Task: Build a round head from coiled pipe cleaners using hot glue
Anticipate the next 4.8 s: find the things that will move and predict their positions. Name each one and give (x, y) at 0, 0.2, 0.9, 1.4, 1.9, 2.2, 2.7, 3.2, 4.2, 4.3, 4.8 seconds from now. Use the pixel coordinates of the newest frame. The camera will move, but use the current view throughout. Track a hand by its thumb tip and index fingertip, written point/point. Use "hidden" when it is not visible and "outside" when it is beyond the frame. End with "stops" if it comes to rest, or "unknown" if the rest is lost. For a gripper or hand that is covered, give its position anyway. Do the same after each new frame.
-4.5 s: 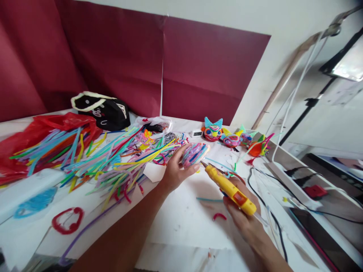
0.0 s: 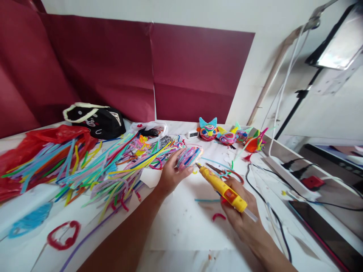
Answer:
round multicolored coiled pipe cleaner head: (189, 157) (189, 157) (189, 156) (178, 150) (197, 167) (202, 177) (195, 166) (194, 165) (196, 169) stops
yellow hot glue gun: (223, 190) (223, 190) (221, 196) (198, 199) (196, 210) stops
left hand: (192, 167)/(185, 150) (192, 166)/(185, 150) (190, 165)/(185, 149) (181, 157)/(174, 144) (181, 169)/(192, 152) (183, 177)/(200, 161) (192, 174)/(196, 154) (196, 176)/(195, 156) (200, 180)/(197, 159) (200, 181)/(198, 159) (200, 180)/(199, 161)
right hand: (223, 195)/(223, 195) (222, 196)/(223, 198) (218, 200)/(216, 188) (206, 208)/(198, 195) (213, 161)/(208, 155) (202, 175)/(199, 172) (234, 157)/(234, 159) (215, 173)/(217, 174) (212, 177)/(213, 177) stops

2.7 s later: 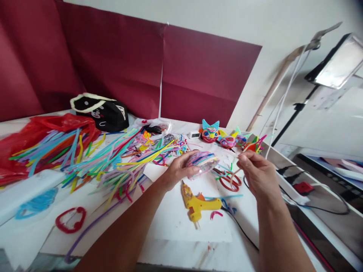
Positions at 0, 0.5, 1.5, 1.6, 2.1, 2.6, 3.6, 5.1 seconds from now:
left hand: (200, 169)/(202, 153) (202, 172)/(200, 154) (205, 177)/(202, 157) (205, 177)/(202, 158) (205, 176)/(203, 160) (206, 176)/(203, 160) (203, 173)/(203, 158) (199, 172)/(200, 155)
right hand: (239, 157)/(237, 159) (221, 171)/(222, 172) (217, 174)/(217, 175) (217, 174)/(218, 175) (217, 175)/(218, 177) (217, 175)/(216, 176) (216, 169)/(219, 170) (217, 164)/(220, 165)

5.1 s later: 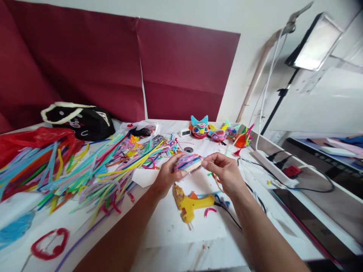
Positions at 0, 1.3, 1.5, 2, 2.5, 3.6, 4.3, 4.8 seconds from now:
left hand: (186, 172)/(187, 154) (185, 173)/(188, 155) (185, 174)/(188, 156) (185, 173)/(189, 156) (184, 174)/(189, 156) (187, 165)/(189, 153) (195, 171)/(193, 156) (192, 171)/(193, 156)
right hand: (202, 162)/(206, 163) (202, 163)/(203, 156) (201, 163)/(200, 157) (202, 162)/(198, 163) (202, 163)/(197, 163) (201, 165)/(201, 160) (194, 171)/(195, 162) (196, 173)/(196, 160)

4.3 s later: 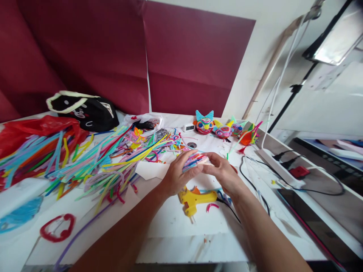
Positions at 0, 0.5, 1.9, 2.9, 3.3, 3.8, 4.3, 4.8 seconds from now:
round multicolored coiled pipe cleaner head: (195, 161) (194, 161) (187, 157) (178, 150) (170, 146) (176, 150) (179, 153) (180, 153)
yellow hot glue gun: (193, 199) (193, 199) (193, 199) (188, 201) (201, 207) (225, 176) (226, 177) (224, 180)
left hand: (200, 166)/(198, 151) (197, 166)/(198, 151) (191, 163)/(191, 148) (176, 158)/(179, 140) (172, 153)/(172, 137) (180, 157)/(178, 140) (185, 160)/(182, 142) (186, 160)/(183, 143)
right hand: (198, 166)/(199, 158) (201, 168)/(201, 155) (214, 160)/(210, 161) (199, 203)/(191, 195) (211, 212)/(202, 200) (219, 185)/(212, 177) (220, 187)/(217, 185) (219, 188)/(216, 186)

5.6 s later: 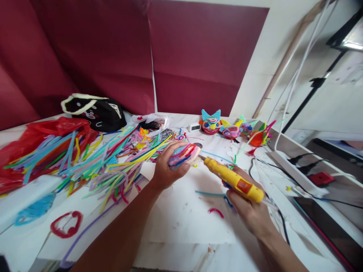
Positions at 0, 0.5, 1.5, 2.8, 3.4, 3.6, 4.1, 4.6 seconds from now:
right hand: (228, 191)/(230, 194) (227, 193)/(230, 194) (228, 192)/(225, 191) (230, 186)/(226, 181) (229, 189)/(227, 187) (231, 187)/(234, 191) (230, 188)/(235, 192) (229, 192)/(232, 196)

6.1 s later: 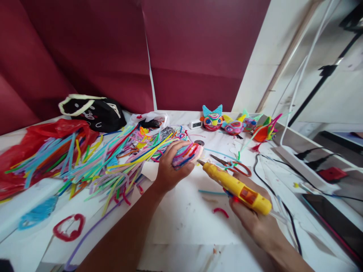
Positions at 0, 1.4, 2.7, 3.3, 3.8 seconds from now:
round multicolored coiled pipe cleaner head: (187, 155) (188, 156) (173, 147) (191, 159) (193, 161)
yellow hot glue gun: (237, 189) (238, 185) (203, 191) (200, 204) (200, 204)
left hand: (193, 162)/(191, 145) (194, 162)/(192, 146) (175, 155)/(174, 138) (195, 169)/(193, 148) (198, 171)/(197, 151)
right hand: (230, 197)/(237, 203) (233, 193)/(240, 198) (208, 199)/(205, 189) (223, 163)/(215, 167) (221, 163)/(224, 170)

